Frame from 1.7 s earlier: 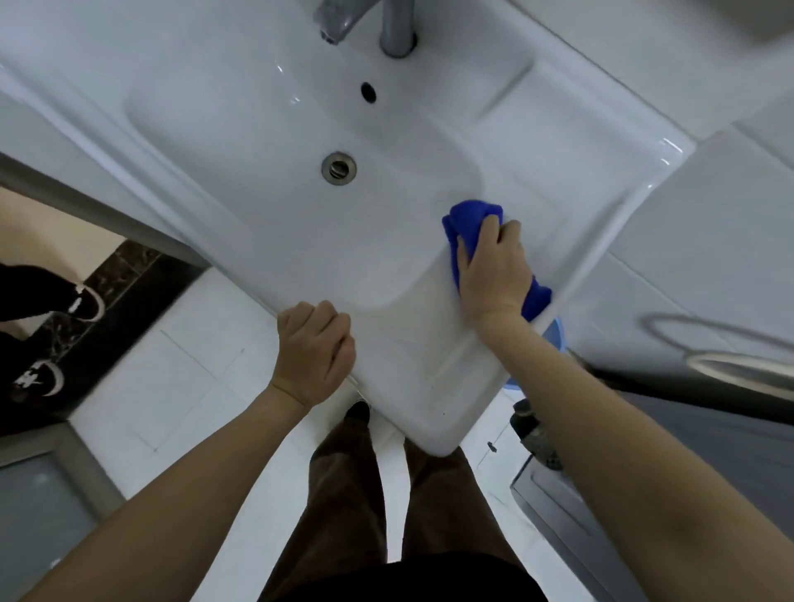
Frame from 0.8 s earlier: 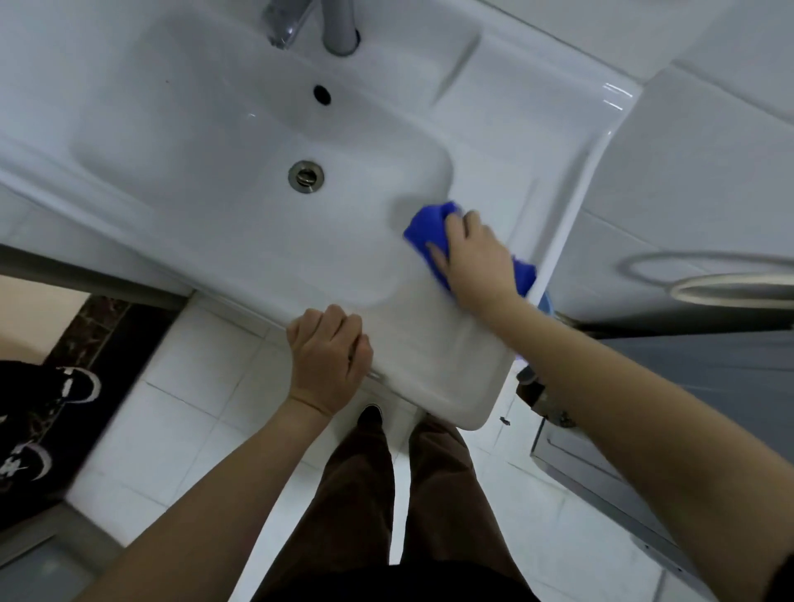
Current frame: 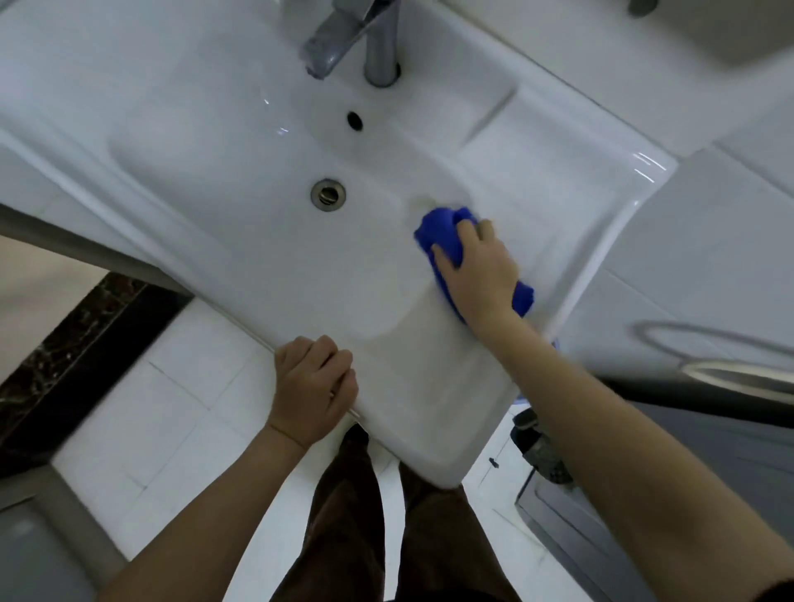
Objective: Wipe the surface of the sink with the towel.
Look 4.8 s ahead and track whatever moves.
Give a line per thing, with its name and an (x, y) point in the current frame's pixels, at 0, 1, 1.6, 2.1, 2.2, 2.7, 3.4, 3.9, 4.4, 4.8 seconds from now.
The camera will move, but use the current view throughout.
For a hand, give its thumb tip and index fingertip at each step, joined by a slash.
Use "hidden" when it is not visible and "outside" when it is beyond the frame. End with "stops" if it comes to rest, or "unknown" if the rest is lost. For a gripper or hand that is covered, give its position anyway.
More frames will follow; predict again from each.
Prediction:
blue towel: (454, 248) (593, 226) (525, 303) (445, 407) (437, 436) (488, 526) (178, 488) (55, 362) (131, 206) (181, 124)
left hand: (345, 358)/(340, 367) (341, 357)/(338, 363) (342, 359)/(336, 367) (347, 371)/(335, 379) (341, 383)/(333, 387) (252, 504)/(277, 464) outside outside outside (35, 52)/(99, 74)
right hand: (442, 247)/(463, 238) (584, 214)/(593, 210) (523, 296)/(542, 298) (435, 407)/(457, 406) (427, 420)/(451, 434) (490, 491)/(496, 505) (159, 464)/(168, 444) (53, 323)/(62, 325) (141, 163)/(152, 178) (201, 91)/(206, 107)

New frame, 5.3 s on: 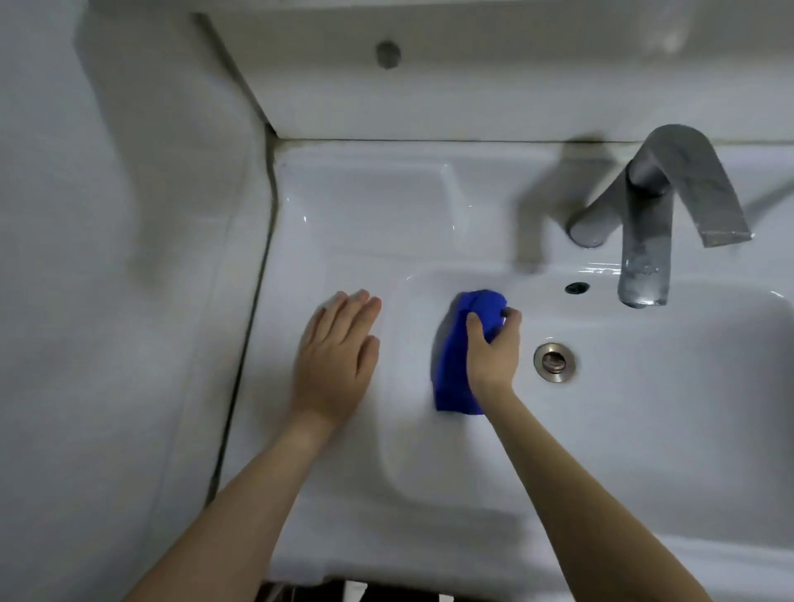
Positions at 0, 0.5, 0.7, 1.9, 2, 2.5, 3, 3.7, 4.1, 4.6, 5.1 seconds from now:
blue towel: (462, 351) (434, 382) (408, 370) (553, 261) (507, 243) (472, 246) (616, 368) (667, 251) (649, 260) (658, 266) (664, 279)
left hand: (366, 336)/(371, 303) (371, 331)/(375, 296) (366, 338)/(369, 303) (367, 335)/(370, 302) (367, 334)/(370, 300) (367, 336)/(370, 300) (369, 336)/(370, 306) (499, 279)/(506, 240) (505, 275)/(509, 239) (495, 284)/(508, 241) (499, 286)/(509, 241)
right hand: (476, 314)/(489, 314) (439, 335)/(448, 333) (413, 325)/(416, 323) (554, 249)/(557, 266) (510, 228)/(519, 238) (473, 233)/(483, 237) (631, 323)/(632, 337) (653, 238)/(655, 242) (631, 238)/(631, 246) (642, 252)/(644, 253) (655, 266)/(662, 267)

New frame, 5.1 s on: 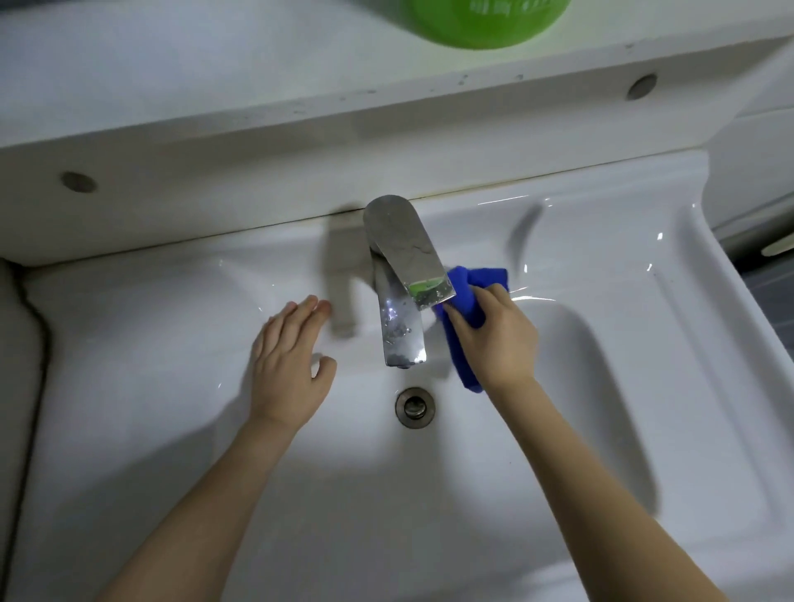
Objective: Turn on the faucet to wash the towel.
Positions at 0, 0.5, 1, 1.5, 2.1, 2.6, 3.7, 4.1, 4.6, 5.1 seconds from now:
blue towel: (466, 313) (532, 428) (502, 472) (403, 438) (389, 444) (394, 421) (431, 494) (404, 435) (412, 442) (406, 455)
chrome faucet handle: (408, 248) (408, 248) (401, 231) stops
left hand: (319, 357)/(323, 308) (354, 314)/(366, 332) (434, 260)/(447, 284) (318, 344)/(337, 353) (379, 372)/(371, 388) (371, 360)/(387, 375) (406, 413)/(422, 417) (371, 392)/(398, 404) (411, 392)/(414, 413) (402, 404)/(407, 416)
right hand: (453, 303)/(464, 301) (536, 378)/(552, 416) (503, 417)/(515, 455) (422, 369)/(388, 383) (408, 416)/(395, 414) (410, 376)/(412, 394) (402, 398)/(410, 421) (397, 376)/(399, 393) (411, 389)/(425, 417) (392, 396)/(412, 429)

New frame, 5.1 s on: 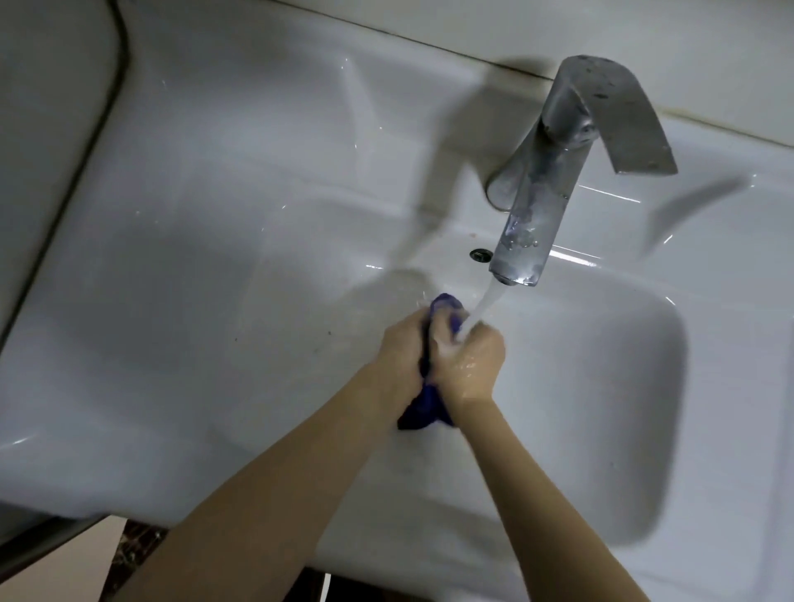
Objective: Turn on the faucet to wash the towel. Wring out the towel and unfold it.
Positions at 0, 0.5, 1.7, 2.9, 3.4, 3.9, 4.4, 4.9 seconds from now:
blue towel: (431, 370) (431, 364) (421, 339) (471, 385) (439, 336) (416, 342) (414, 380) (443, 401)
left hand: (445, 322)/(448, 336) (456, 323)/(448, 331) (409, 277)/(452, 309) (460, 337)/(451, 340) (426, 296)/(430, 287) (430, 298)/(437, 298) (434, 315)/(447, 310) (499, 310)/(472, 355)
right hand: (446, 310)/(450, 350) (447, 317)/(451, 359) (447, 300)/(448, 328) (527, 355)/(521, 388) (495, 325)/(476, 340) (655, 242)/(711, 165) (662, 331)/(638, 296) (448, 366)/(391, 355)

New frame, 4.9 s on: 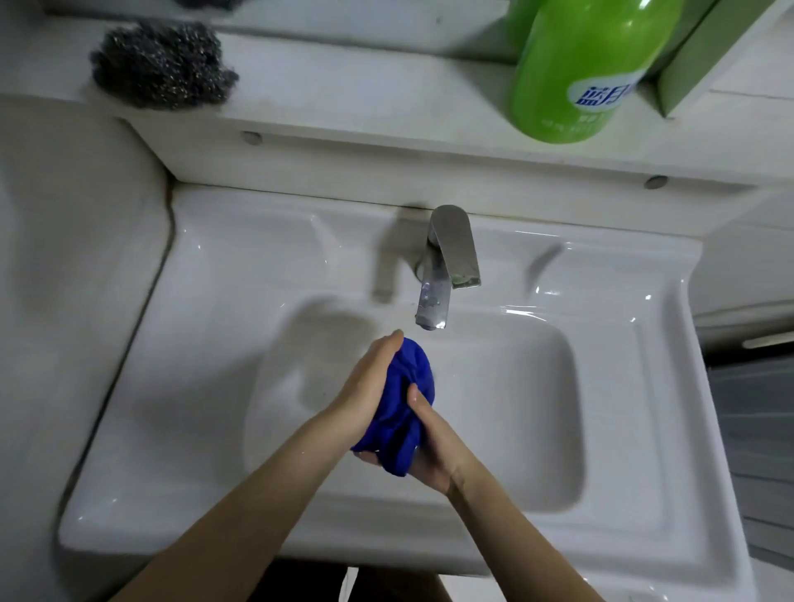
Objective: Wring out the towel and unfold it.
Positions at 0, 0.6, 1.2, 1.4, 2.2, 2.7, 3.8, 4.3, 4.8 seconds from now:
blue towel: (399, 406) (420, 421) (403, 405) (387, 421) (411, 447) (414, 454) (405, 442) (374, 376) (381, 435)
left hand: (414, 342)/(413, 375) (404, 387)/(436, 357) (379, 422)/(374, 420) (407, 451)/(395, 440) (430, 475)/(425, 464) (456, 481)/(438, 468) (375, 392)/(384, 398) (230, 301)/(247, 298) (358, 396)/(348, 376)
right hand: (398, 382)/(366, 389) (407, 423)/(391, 456) (409, 425)/(405, 400) (401, 411)/(392, 376) (424, 410)/(432, 405) (429, 407)/(433, 400) (429, 457)/(440, 388) (548, 354)/(532, 367) (394, 337)/(395, 357)

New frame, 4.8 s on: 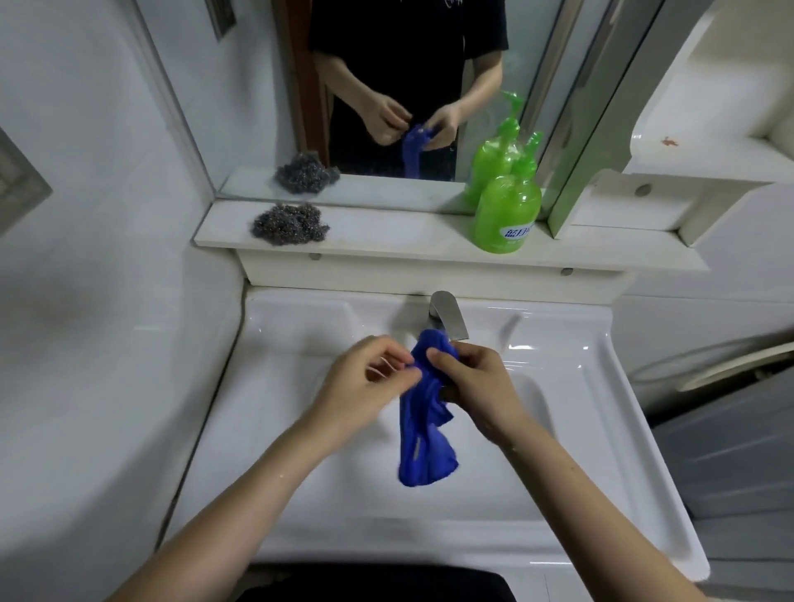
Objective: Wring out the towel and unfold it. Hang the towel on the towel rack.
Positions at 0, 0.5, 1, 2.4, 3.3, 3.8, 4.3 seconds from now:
blue towel: (426, 410) (413, 397) (404, 416) (374, 399) outside outside outside
left hand: (417, 376)/(412, 366) (416, 378)/(425, 361) (367, 348)/(378, 359) (363, 332)/(336, 359) (417, 511)/(429, 524) outside outside
right hand: (430, 350)/(428, 366) (426, 374)/(430, 353) (473, 376)/(447, 367) (464, 414)/(469, 439) outside outside outside

